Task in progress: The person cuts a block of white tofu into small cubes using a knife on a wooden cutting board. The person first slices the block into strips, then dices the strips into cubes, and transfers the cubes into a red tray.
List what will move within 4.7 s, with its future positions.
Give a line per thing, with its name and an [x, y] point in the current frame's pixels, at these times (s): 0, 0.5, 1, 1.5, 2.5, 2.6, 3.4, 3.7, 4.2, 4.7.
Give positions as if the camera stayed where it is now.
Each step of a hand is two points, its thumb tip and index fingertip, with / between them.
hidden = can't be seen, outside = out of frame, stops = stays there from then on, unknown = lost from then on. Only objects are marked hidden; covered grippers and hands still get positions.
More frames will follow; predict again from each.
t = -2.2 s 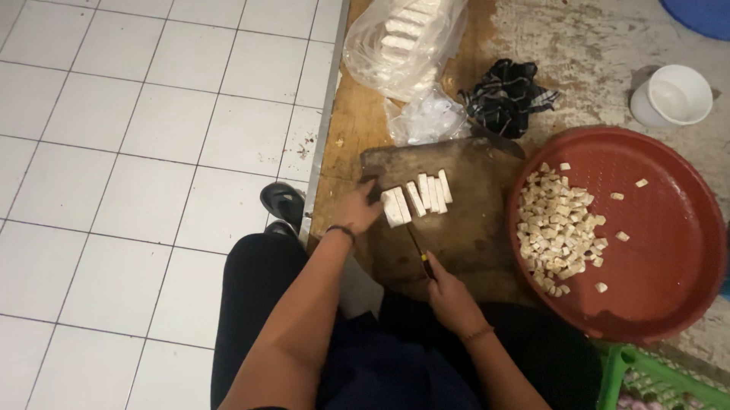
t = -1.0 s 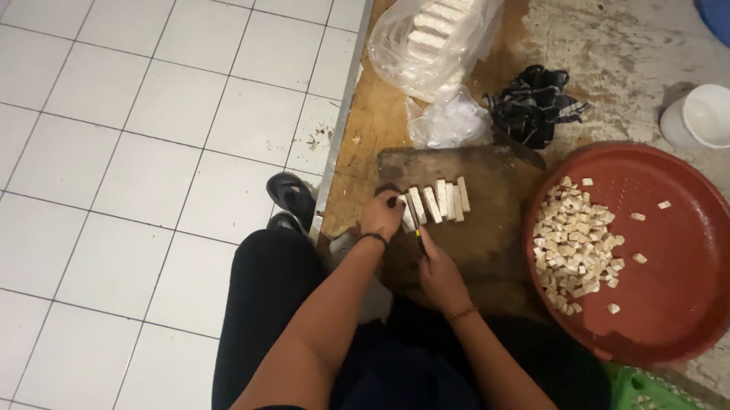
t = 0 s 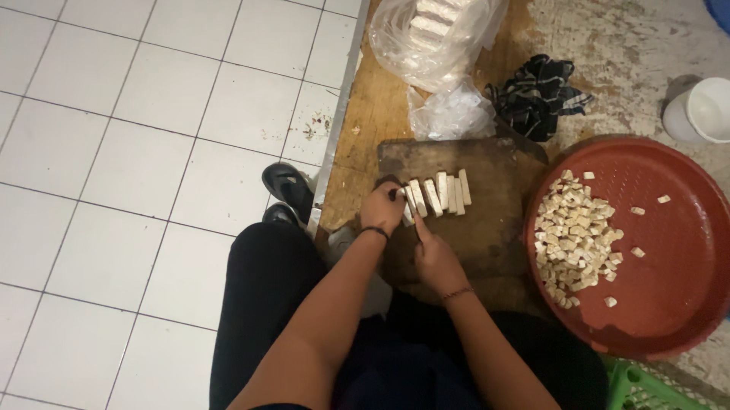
knife with black and yellow handle: [415, 219] [415, 222] [415, 226] [430, 262] [468, 207] [468, 207] [480, 214] [481, 213] [496, 211] [498, 205]
white tofu block sliced in strips: [432, 197] [430, 196] [432, 192] [433, 195] [428, 190] [428, 189] [430, 187] [427, 177] [417, 177] [417, 177]
white tofu strip: [464, 187] [464, 187] [464, 187] [464, 187] [464, 187] [464, 187] [464, 187] [464, 187] [471, 196] [457, 217]
left hand: [401, 191]/[398, 189] [404, 198]/[395, 190] [403, 197]/[395, 187] [405, 198]/[397, 190] [441, 217]/[449, 195] [439, 217]/[446, 195] [435, 216]/[444, 201] [424, 207]/[436, 193] [471, 222]/[458, 197] [440, 220]/[439, 214]
right hand: [420, 246]/[417, 212] [424, 253]/[420, 221] [422, 258]/[421, 230] [444, 296]/[434, 266] [460, 231]/[473, 206] [461, 234]/[473, 208] [470, 239]/[483, 214] [472, 242]/[485, 214] [485, 237]/[500, 211] [484, 228]/[501, 205]

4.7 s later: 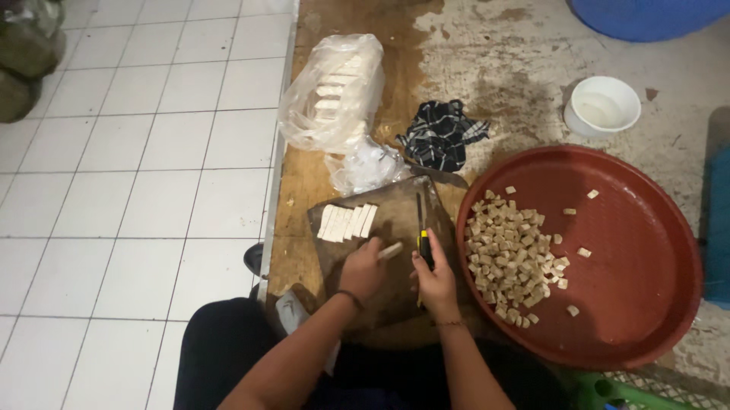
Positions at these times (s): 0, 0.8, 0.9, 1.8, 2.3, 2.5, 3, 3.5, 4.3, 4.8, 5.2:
knife with black and yellow handle: [423, 231] [391, 283] [377, 298] [374, 285] [369, 288] [368, 287] [367, 288] [373, 295] [365, 284] [366, 287] [372, 297]
white tofu strip: [388, 252] [331, 278] [331, 278] [344, 278] [344, 274] stops
left hand: [381, 257]/[379, 251] [347, 285]/[342, 275] [350, 288]/[342, 271] [356, 283]/[357, 277] [355, 274]/[353, 264] [357, 271]/[354, 266] [357, 272]/[353, 267] [357, 270]/[353, 264] [356, 270]/[351, 267] [355, 269]/[351, 266] [356, 271]/[350, 259]
right hand: [414, 256]/[428, 231] [398, 317]/[400, 285] [383, 325]/[384, 292] [384, 316]/[383, 285] [382, 318]/[377, 288] [380, 318]/[374, 287] [381, 318]/[372, 287] [387, 323]/[380, 298] [379, 319]/[371, 290] [378, 314]/[370, 287] [386, 325]/[380, 296]

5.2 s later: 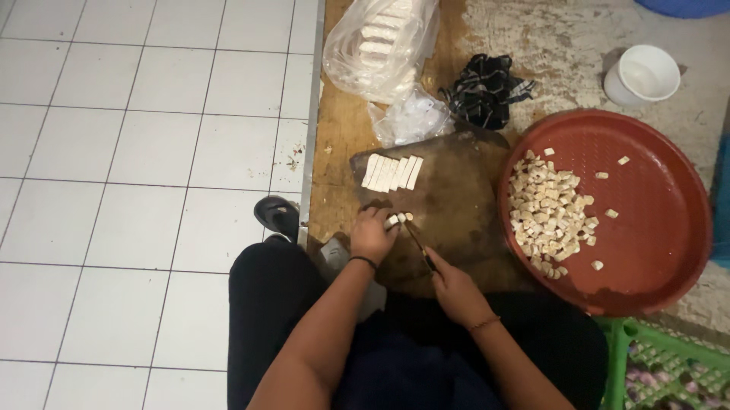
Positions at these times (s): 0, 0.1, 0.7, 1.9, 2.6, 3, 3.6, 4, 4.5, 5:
knife with black and yellow handle: [420, 247] [424, 245] [412, 244] [417, 253] [411, 244] [410, 244] [411, 245] [421, 249] [423, 235] [405, 234]
left hand: [395, 225]/[390, 213] [394, 227]/[391, 215] [395, 227]/[390, 219] [396, 226]/[391, 219] [392, 228]/[391, 220] [393, 229]/[389, 224] [392, 228]/[389, 221] [392, 227]/[391, 216] [375, 236]/[375, 216] [386, 227]/[381, 216]
right hand: [435, 273]/[427, 246] [436, 272]/[431, 245] [425, 272]/[417, 244] [432, 279]/[422, 254] [427, 273]/[418, 247] [423, 271]/[415, 244] [423, 271]/[414, 245] [435, 279]/[429, 251] [432, 262]/[431, 236] [419, 263]/[410, 235]

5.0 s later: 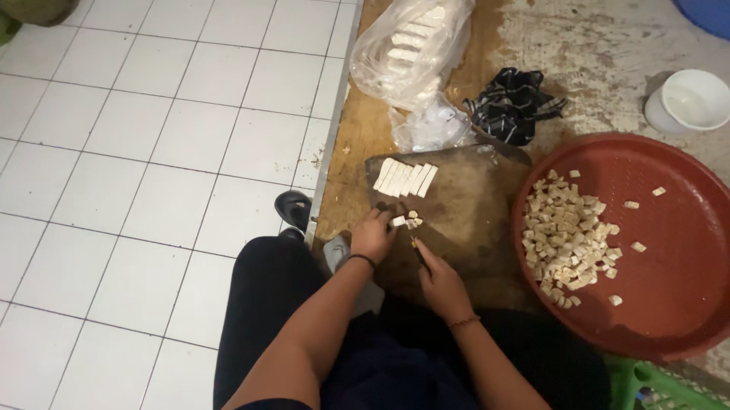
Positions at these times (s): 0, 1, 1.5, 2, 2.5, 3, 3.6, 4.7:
knife with black and yellow handle: [412, 238] [409, 242] [411, 247] [409, 245] [406, 246] [421, 252] [458, 212] [442, 213]
left hand: [396, 229]/[392, 218] [395, 225]/[392, 219] [395, 223]/[392, 218] [391, 225]/[388, 219] [390, 223]/[388, 220] [389, 224]/[388, 217] [396, 226]/[400, 218] [569, 208]/[574, 196]
right hand: [423, 269]/[417, 239] [419, 269]/[415, 243] [423, 273]/[418, 247] [421, 270]/[415, 243] [417, 271]/[410, 244] [434, 281]/[429, 255] [461, 238]/[464, 213] [437, 241]/[440, 220]

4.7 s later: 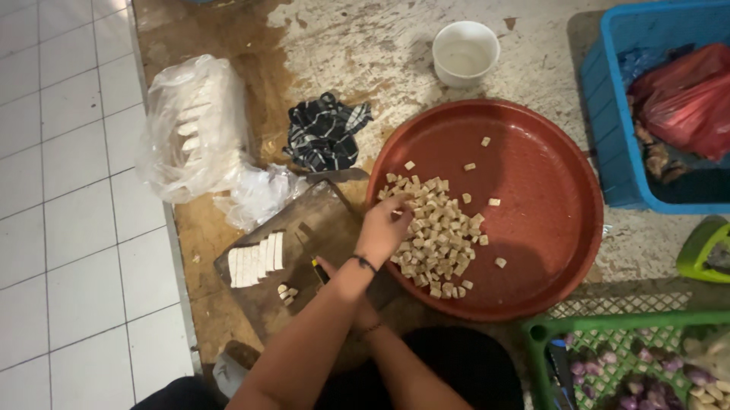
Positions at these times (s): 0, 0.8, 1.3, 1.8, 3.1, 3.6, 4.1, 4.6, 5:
knife with black and yellow handle: [315, 262] [340, 242] [346, 240] [322, 250] [315, 248] [320, 250] [320, 248] [331, 251] [327, 253]
handful of small tofu cubes: [287, 294] [283, 284] [291, 278] [372, 218] hidden hidden hidden hidden hidden
left hand: [409, 209]/[411, 195] [303, 296]/[302, 284] [301, 272]/[299, 268] [376, 218]/[377, 213] [437, 266]/[438, 231] [450, 271]/[457, 238] [358, 293]/[353, 292] [259, 315]/[254, 308] [251, 292]/[248, 284]
right hand: [322, 292]/[317, 269] [339, 268]/[346, 239] [343, 265]/[349, 237] [327, 277]/[330, 253] [313, 273]/[322, 245] [318, 277]/[326, 247] [328, 271]/[327, 240] [332, 276]/[338, 245] [328, 280]/[335, 247]

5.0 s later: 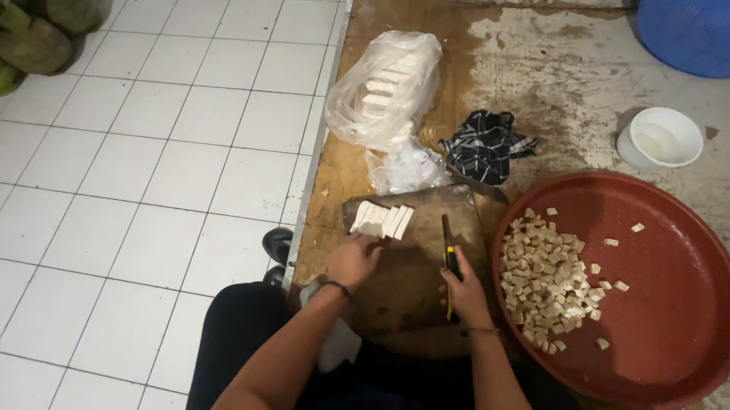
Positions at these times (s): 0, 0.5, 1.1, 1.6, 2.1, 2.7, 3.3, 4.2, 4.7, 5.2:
knife with black and yellow handle: [449, 249] [450, 248] [452, 245] [451, 244] [441, 254] [408, 280] [410, 277] [414, 277] [422, 282] [410, 279]
white tofu strip: [404, 223] [409, 220] [417, 222] [422, 226] [388, 259] [390, 256] [395, 256] stops
left hand: [378, 250]/[375, 243] [409, 237]/[404, 230] [412, 235]/[418, 222] [416, 234]/[414, 226] [384, 268]/[383, 254] [392, 266]/[387, 253] [393, 262]/[389, 258] stops
right hand: [443, 272]/[456, 247] [443, 268]/[456, 244] [445, 266]/[457, 243] [445, 266]/[456, 243] [442, 287]/[448, 253] [421, 309]/[413, 278] [424, 311]/[413, 279] [426, 308]/[415, 280] [433, 315]/[428, 282] [423, 312]/[415, 282]

